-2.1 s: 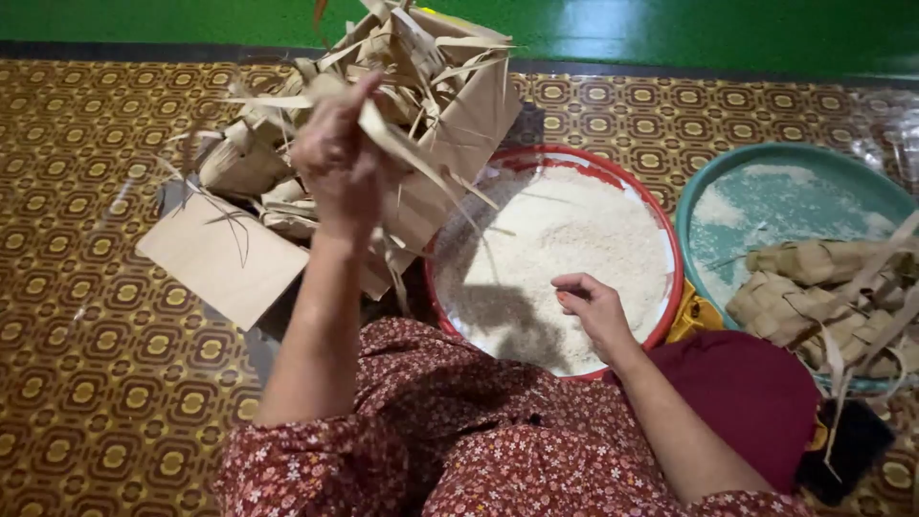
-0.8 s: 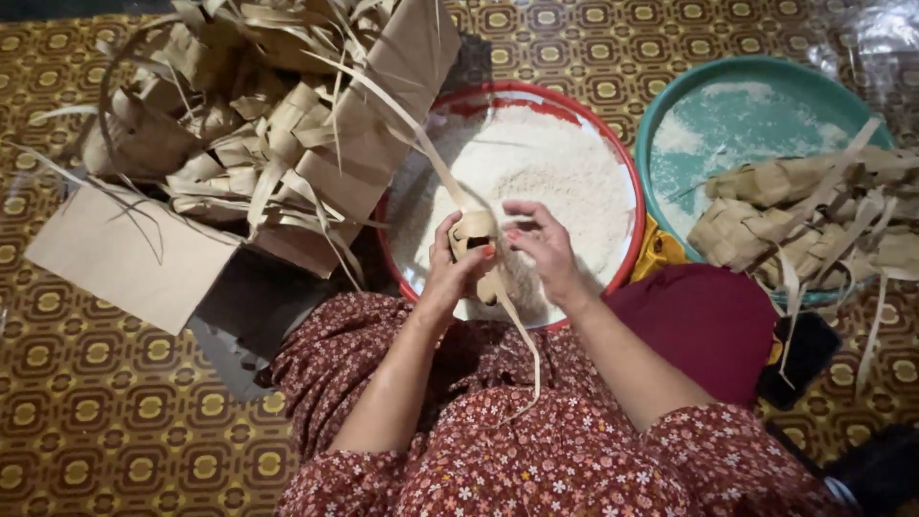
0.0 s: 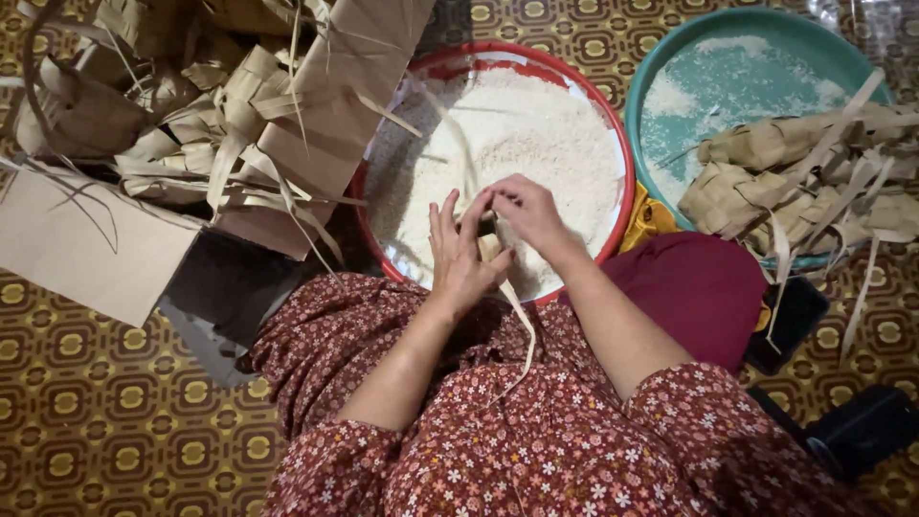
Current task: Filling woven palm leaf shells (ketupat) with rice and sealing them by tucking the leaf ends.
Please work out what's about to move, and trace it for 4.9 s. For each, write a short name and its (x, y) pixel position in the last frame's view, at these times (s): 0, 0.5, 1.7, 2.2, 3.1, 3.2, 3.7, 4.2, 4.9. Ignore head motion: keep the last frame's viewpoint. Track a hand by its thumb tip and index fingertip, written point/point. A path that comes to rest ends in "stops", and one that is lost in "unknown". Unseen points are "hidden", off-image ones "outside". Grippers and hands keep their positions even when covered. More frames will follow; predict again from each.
woven palm leaf ketupat shell: (485, 241) (471, 231) (468, 226) (475, 226) stops
left hand: (515, 259)/(489, 195) (502, 233)/(470, 185) (506, 242)/(478, 190) (510, 238)/(481, 189) stops
right hand: (490, 199)/(486, 200) (547, 183)/(538, 188) (560, 121)/(535, 132) (530, 182)/(542, 175) (530, 141)/(534, 147) (540, 180)/(541, 178) (558, 115)/(534, 127) (541, 173)/(547, 170) (533, 120)/(505, 125)

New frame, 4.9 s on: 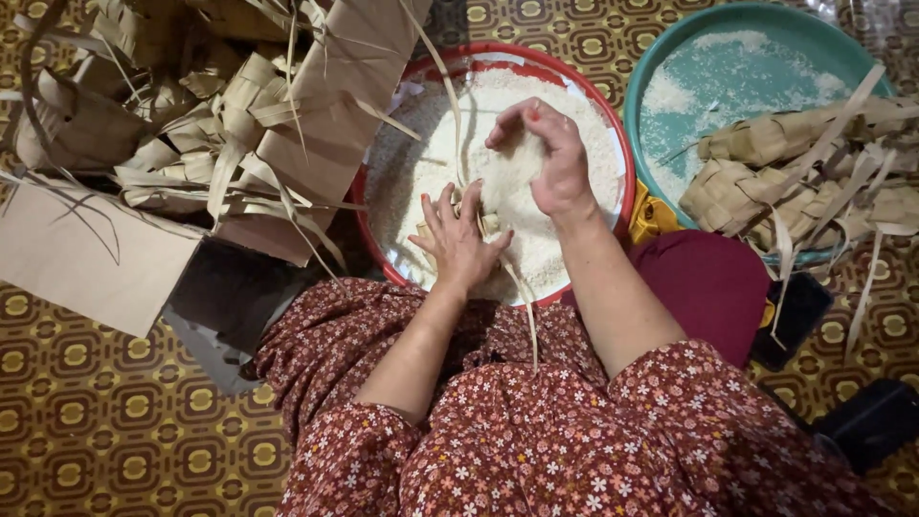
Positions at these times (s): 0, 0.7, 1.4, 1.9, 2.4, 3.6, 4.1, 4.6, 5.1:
woven palm leaf ketupat shell: (475, 223) (476, 225) (478, 224) (473, 246) (487, 237) (475, 221) (474, 215) (461, 237) (477, 236)
left hand: (512, 233)/(480, 187) (509, 235)/(483, 190) (513, 240)/(484, 190) (514, 252)/(479, 207) (521, 254)/(488, 201) (514, 233)/(485, 191) (508, 242)/(461, 193) (487, 254)/(437, 214) (510, 259)/(471, 193)
right hand: (530, 113)/(502, 119) (547, 140)/(522, 141) (542, 173)/(542, 184) (533, 141)/(514, 144) (543, 187)/(522, 194) (554, 117)/(529, 122) (472, 240)/(479, 232) (493, 215)/(490, 216) (520, 244)/(496, 225)

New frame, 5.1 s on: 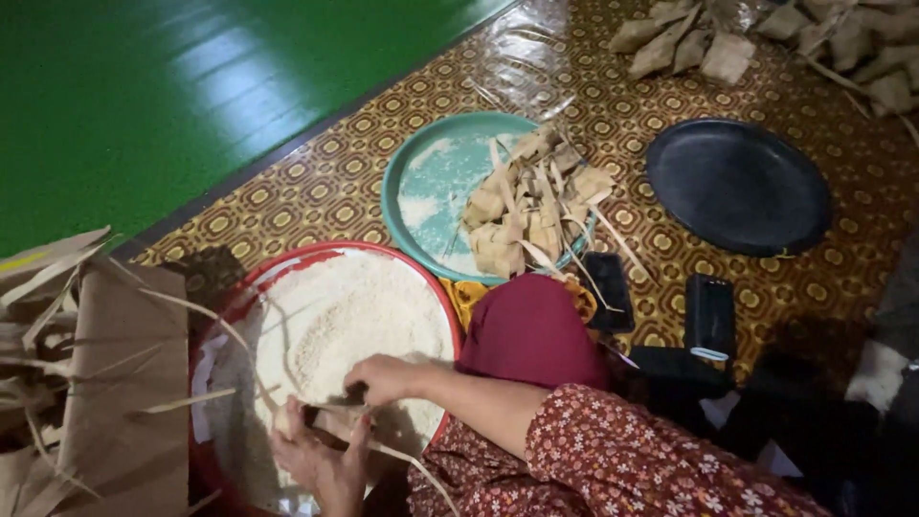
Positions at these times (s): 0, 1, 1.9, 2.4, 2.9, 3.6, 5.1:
woven palm leaf ketupat shell: (324, 428) (323, 407) (321, 410) stops
left hand: (371, 421)/(292, 400) (357, 396)/(296, 382) (357, 401)/(294, 385) stops
right hand: (378, 395)/(349, 395) (305, 288)/(292, 305) (332, 303)/(325, 312) (301, 316)/(299, 329) (331, 306)/(317, 320) (349, 334)/(358, 325) (297, 290)/(284, 311)

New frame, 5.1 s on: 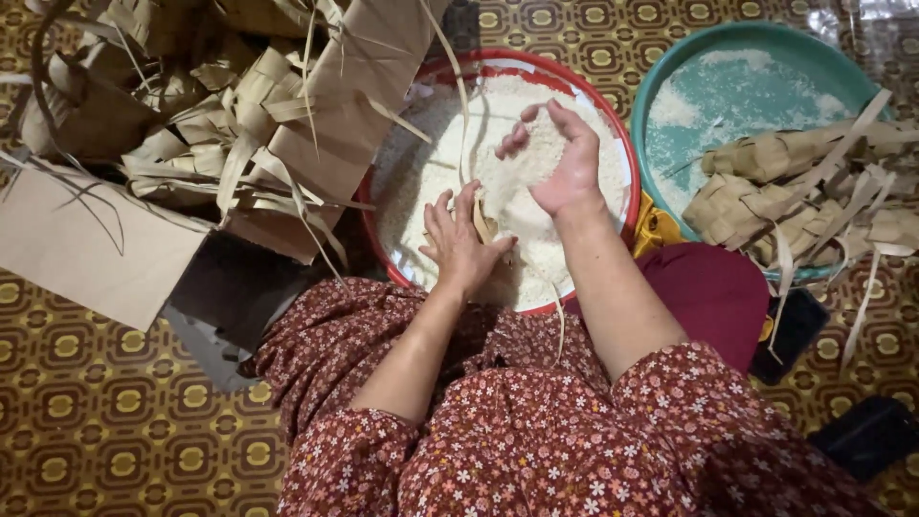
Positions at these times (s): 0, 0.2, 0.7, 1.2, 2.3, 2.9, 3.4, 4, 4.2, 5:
left hand: (514, 241)/(478, 184) (517, 239)/(479, 183) (515, 241)/(479, 189) (518, 243)/(485, 189) (519, 244)/(483, 183) (514, 241)/(480, 186) (519, 237)/(471, 182) (513, 246)/(456, 195) (513, 247)/(459, 201) (522, 285)/(466, 200)
right hand: (557, 98)/(530, 111) (507, 141)/(502, 144) (480, 206)/(478, 215) (485, 200)/(482, 211) (571, 116)/(541, 126) (478, 200)/(474, 209) (481, 216)/(481, 225) (471, 220)/(473, 220) (493, 208)/(488, 211) (499, 232)/(501, 230)

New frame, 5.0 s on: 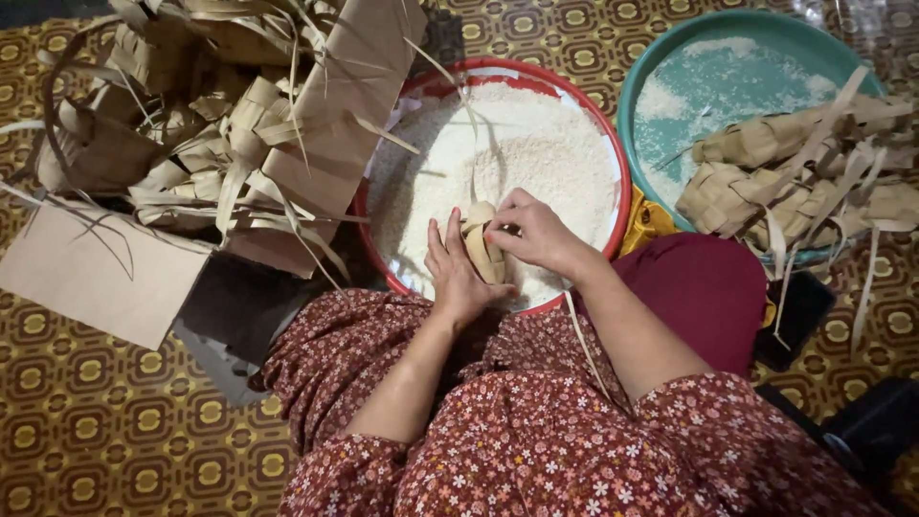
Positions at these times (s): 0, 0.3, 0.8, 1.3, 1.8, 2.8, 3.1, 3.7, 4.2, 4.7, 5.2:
woven palm leaf ketupat shell: (482, 244) (480, 241) (475, 239) (476, 229) (529, 178) (519, 159) (511, 164) (519, 189) (511, 185) (469, 172) (487, 205)
left hand: (518, 290)/(458, 209) (508, 276)/(458, 216) (506, 270)/(455, 216) (499, 260)/(457, 210) (546, 252)/(466, 159) (555, 195)/(493, 113) (542, 194)/(485, 117) (549, 236)/(472, 135) (553, 238)/(449, 143) (511, 198)/(428, 133) (479, 229)/(430, 189)
right hand: (491, 239)/(493, 237) (480, 233)/(483, 223) (479, 223)/(477, 219) (466, 239)/(469, 198) (542, 193)/(536, 183) (556, 178)/(534, 177) (552, 164)/(530, 141) (499, 222)/(500, 142) (494, 221)/(492, 143) (520, 183)/(509, 149) (502, 210)/(516, 150)

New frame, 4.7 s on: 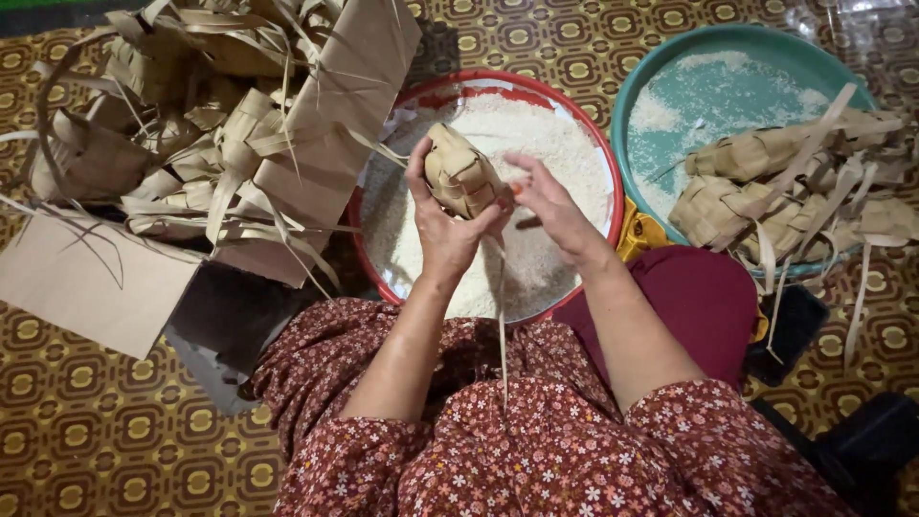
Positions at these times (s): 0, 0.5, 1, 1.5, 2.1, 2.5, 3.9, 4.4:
woven palm leaf ketupat shell: (462, 175) (481, 208) (467, 229) (470, 238) (606, 166) (817, 56) (755, 127) (755, 127)
left hand: (505, 202)/(423, 137) (475, 232)/(425, 192) (472, 253)/(449, 192) (489, 243)/(483, 216) (480, 250)/(448, 207) (460, 265)/(432, 227) (428, 251)/(439, 240) (33, 172)/outside
right hand: (515, 187)/(504, 153) (497, 214)/(512, 154) (486, 222)/(476, 193) (473, 236)/(465, 201) (636, 110)/(633, 105) outside (437, 246)/(437, 222) (443, 323)/(425, 309)

